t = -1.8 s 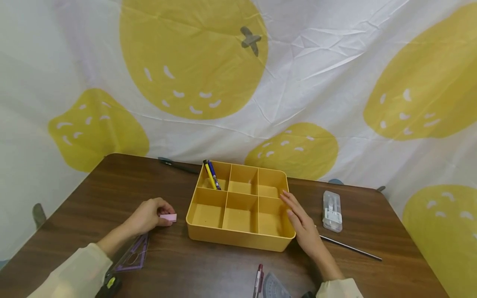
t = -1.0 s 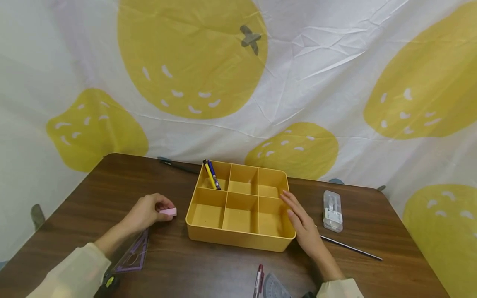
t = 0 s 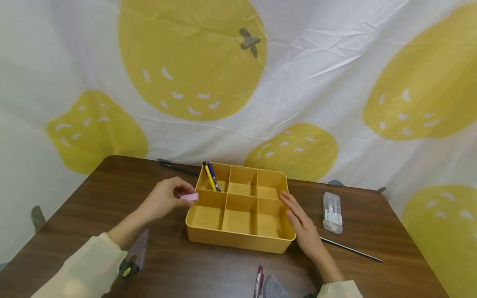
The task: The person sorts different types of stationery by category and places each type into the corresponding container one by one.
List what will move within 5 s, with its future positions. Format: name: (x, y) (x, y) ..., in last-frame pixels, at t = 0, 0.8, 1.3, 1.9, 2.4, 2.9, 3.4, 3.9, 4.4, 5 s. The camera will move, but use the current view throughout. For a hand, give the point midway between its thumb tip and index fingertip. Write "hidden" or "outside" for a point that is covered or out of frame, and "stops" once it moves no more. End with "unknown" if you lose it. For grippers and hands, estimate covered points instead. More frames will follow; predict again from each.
pink eraser: (190, 197) (203, 202) (208, 203) (213, 207) (214, 209) (214, 210) (212, 213) (211, 214) (214, 212) (207, 213)
left hand: (199, 195) (211, 200) (217, 202) stops

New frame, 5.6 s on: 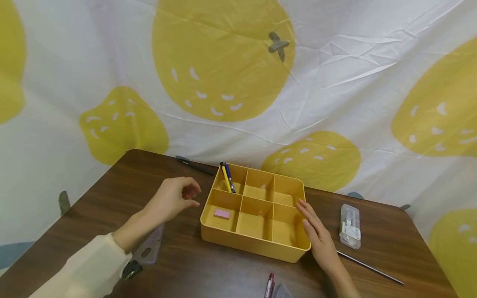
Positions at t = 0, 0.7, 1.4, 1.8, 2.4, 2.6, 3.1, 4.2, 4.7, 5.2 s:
left hand: (204, 196) (181, 221) (167, 236) (164, 240) (161, 245) (160, 245) (161, 245) (162, 242) (160, 241) (162, 238)

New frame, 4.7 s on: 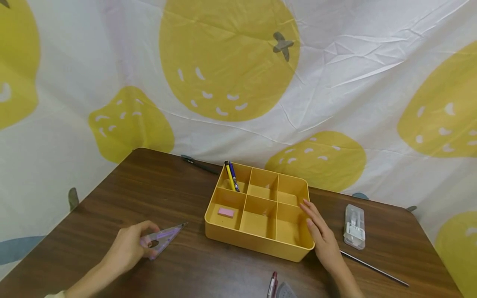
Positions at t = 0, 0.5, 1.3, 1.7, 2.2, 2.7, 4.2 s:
clear purple triangle ruler: (162, 238) (161, 238) (164, 231) (164, 225) (167, 217) (171, 203) (203, 181)
left hand: (166, 238) (167, 234) (168, 227) (166, 221) (168, 211) (171, 197) (202, 175)

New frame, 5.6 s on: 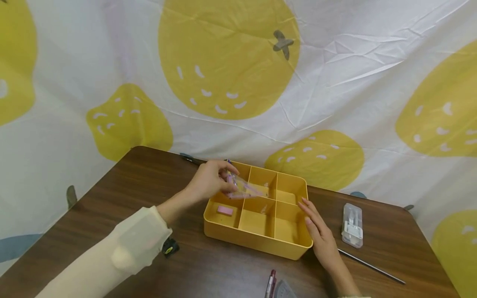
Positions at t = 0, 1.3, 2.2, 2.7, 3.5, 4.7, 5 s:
clear purple triangle ruler: (241, 189) (249, 207) stops
left hand: (240, 180) (250, 193) (250, 194) (250, 195) (251, 194) (226, 164) (218, 161)

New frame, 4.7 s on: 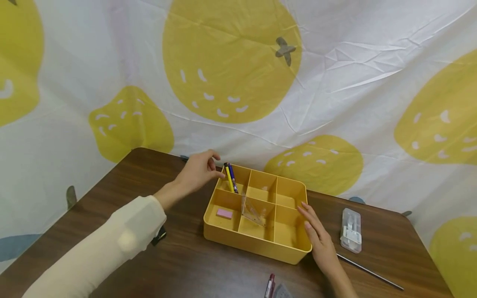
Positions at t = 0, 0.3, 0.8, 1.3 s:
left hand: (226, 167) (218, 164) (209, 163) (204, 167)

